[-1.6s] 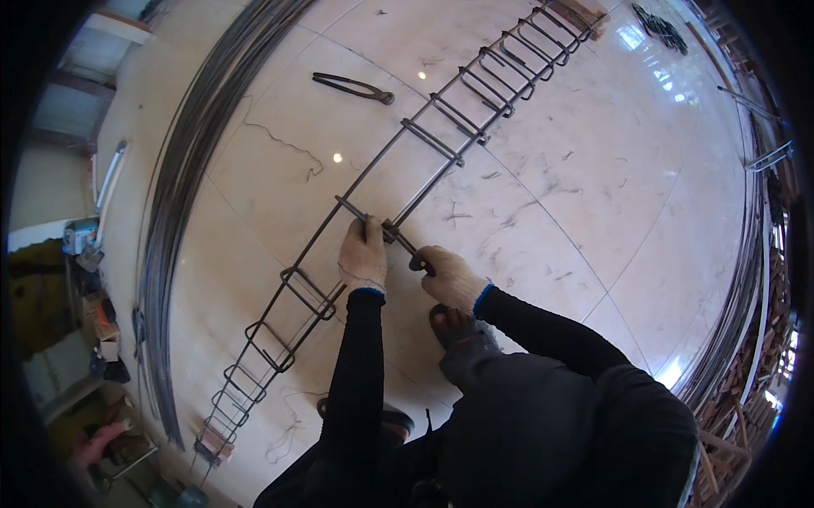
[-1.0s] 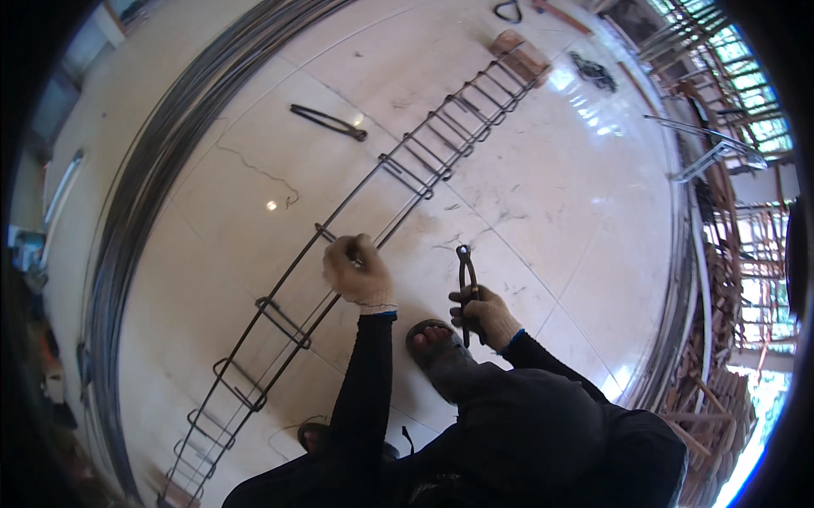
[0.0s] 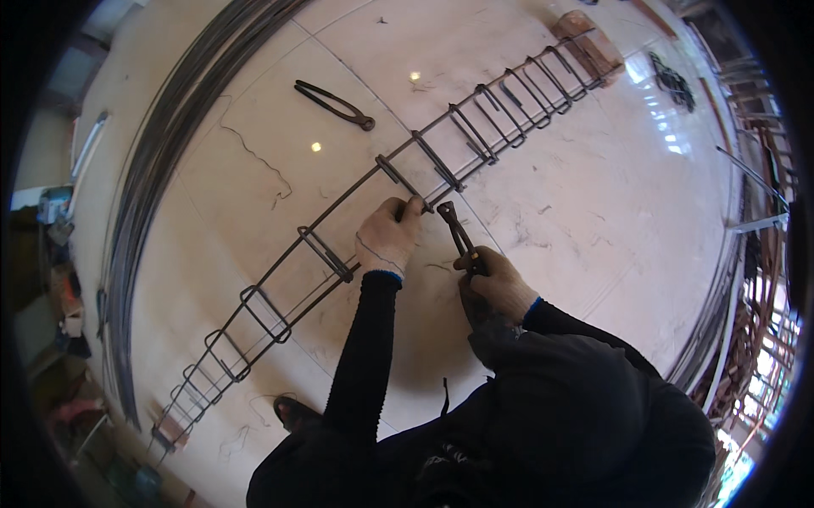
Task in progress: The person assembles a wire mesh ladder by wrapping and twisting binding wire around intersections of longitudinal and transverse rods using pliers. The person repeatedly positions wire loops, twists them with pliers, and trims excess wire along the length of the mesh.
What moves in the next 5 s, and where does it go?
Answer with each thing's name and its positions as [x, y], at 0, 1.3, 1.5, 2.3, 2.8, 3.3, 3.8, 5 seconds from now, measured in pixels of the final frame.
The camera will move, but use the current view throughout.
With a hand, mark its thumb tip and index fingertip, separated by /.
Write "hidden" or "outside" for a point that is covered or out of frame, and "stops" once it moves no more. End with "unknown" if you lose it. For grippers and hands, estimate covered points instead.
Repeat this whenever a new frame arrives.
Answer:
left hand: [418, 198]/[405, 215] [427, 189]/[426, 199] stops
right hand: [474, 287]/[462, 267] [496, 291]/[456, 268] [482, 286]/[442, 263] [458, 263]/[443, 264] [465, 242]/[463, 247] [456, 264]/[455, 265] [467, 275]/[447, 258] [474, 267]/[451, 250]

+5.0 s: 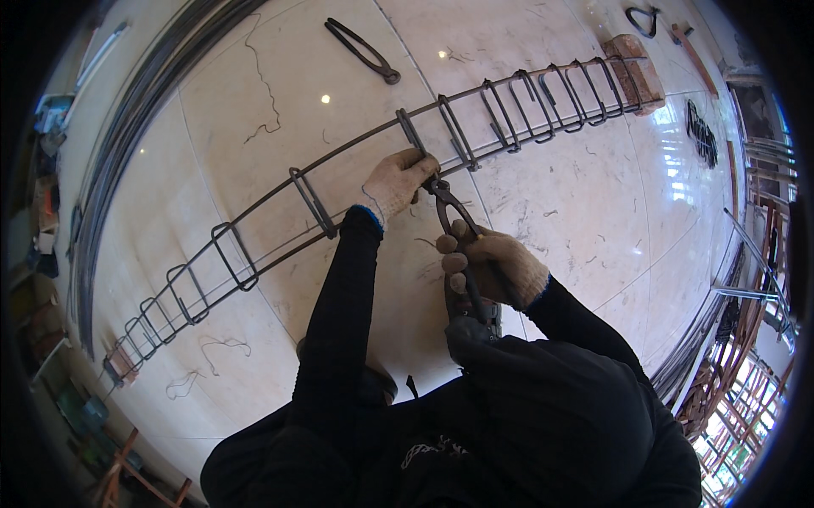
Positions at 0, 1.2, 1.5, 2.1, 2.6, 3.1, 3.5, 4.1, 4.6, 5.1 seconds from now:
black pincer pliers with yellow handle bands: [460, 231] [455, 220] [469, 214] [492, 235] [500, 232] [494, 223] [478, 221] [481, 219] [486, 218] [486, 216]
left hand: [437, 159]/[432, 169] [439, 160]/[429, 157] [446, 158]/[436, 153] [454, 156]/[445, 160] [432, 161]/[423, 178] [427, 159]/[417, 176] [426, 159]/[417, 174] [426, 161]/[420, 171] [428, 160]/[418, 176] [463, 197]/[477, 212]
right hand: [472, 252]/[451, 228] [463, 252]/[450, 238] [469, 249]/[455, 234] [488, 258]/[476, 244] [514, 259]/[479, 230] [506, 240]/[471, 216] [480, 230]/[450, 202] [478, 234]/[466, 208] [482, 231]/[477, 209] [488, 229]/[473, 225]

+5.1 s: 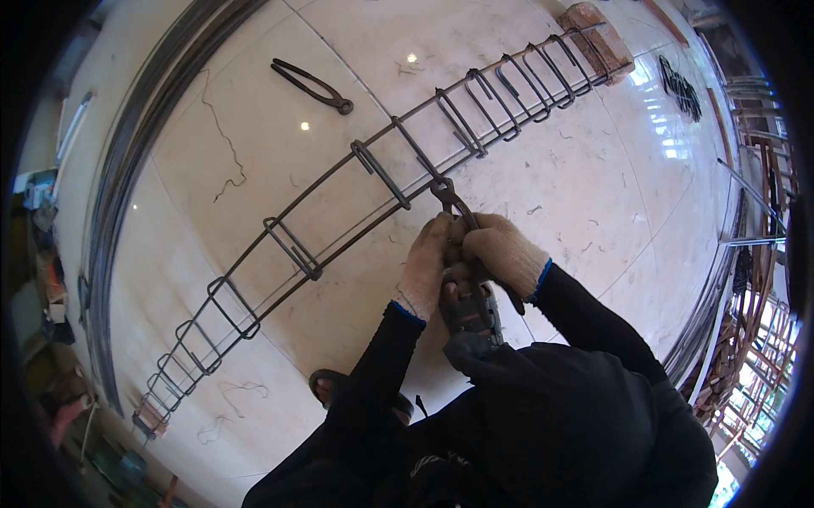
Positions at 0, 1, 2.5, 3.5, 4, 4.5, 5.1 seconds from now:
black pincer pliers with yellow handle bands: [466, 229] [472, 232] [467, 228] [490, 239] [503, 226] [512, 215] [508, 205]
left hand: [438, 214]/[458, 224] [466, 198]/[477, 207] [464, 213]/[482, 216] [489, 222]/[497, 228] [471, 200]/[488, 212] [425, 197]/[389, 190] [413, 184]/[404, 196]
right hand: [467, 243]/[453, 241] [476, 274]/[461, 268] [475, 241]/[460, 254] [487, 279]/[478, 277] [512, 248]/[499, 250] [529, 241]/[522, 240] [520, 227]/[523, 229]

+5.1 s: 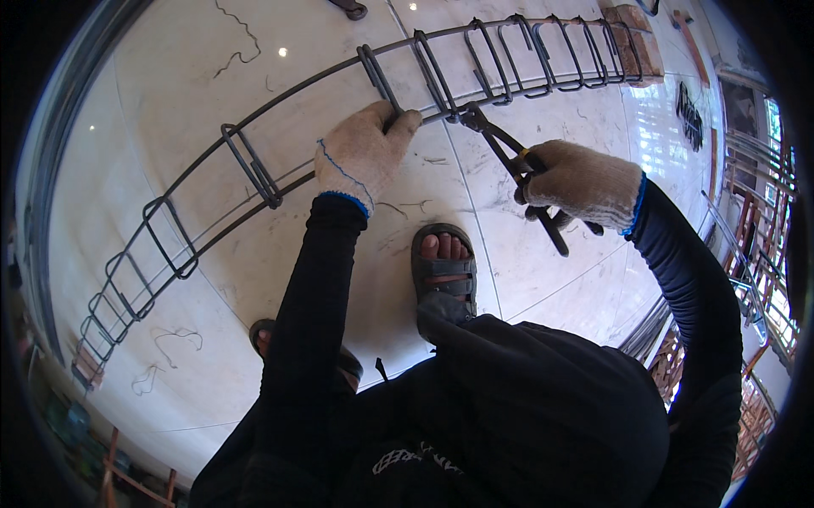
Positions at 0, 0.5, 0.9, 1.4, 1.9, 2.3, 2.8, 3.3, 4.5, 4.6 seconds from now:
black pincer pliers with yellow handle bands: [519, 163] [508, 172] [505, 176] [496, 174] [509, 164] [506, 197] [477, 210] [477, 198] [457, 189] [457, 188]
left hand: [414, 113]/[396, 126] [416, 113]/[399, 126] [415, 116]/[395, 129] [406, 117]/[389, 131] [407, 122]/[388, 135] [404, 125]/[385, 137] [406, 120]/[385, 133] [412, 119]/[390, 133] [408, 138]/[386, 134] [407, 144]/[385, 137]
right hand: [530, 190]/[528, 192] [513, 199]/[515, 197] [501, 194]/[497, 187] [498, 200]/[487, 199] [523, 186]/[513, 180] [510, 219]/[497, 189] [480, 233]/[451, 204] [487, 238]/[459, 194] [486, 242]/[437, 177] [489, 242]/[437, 176]

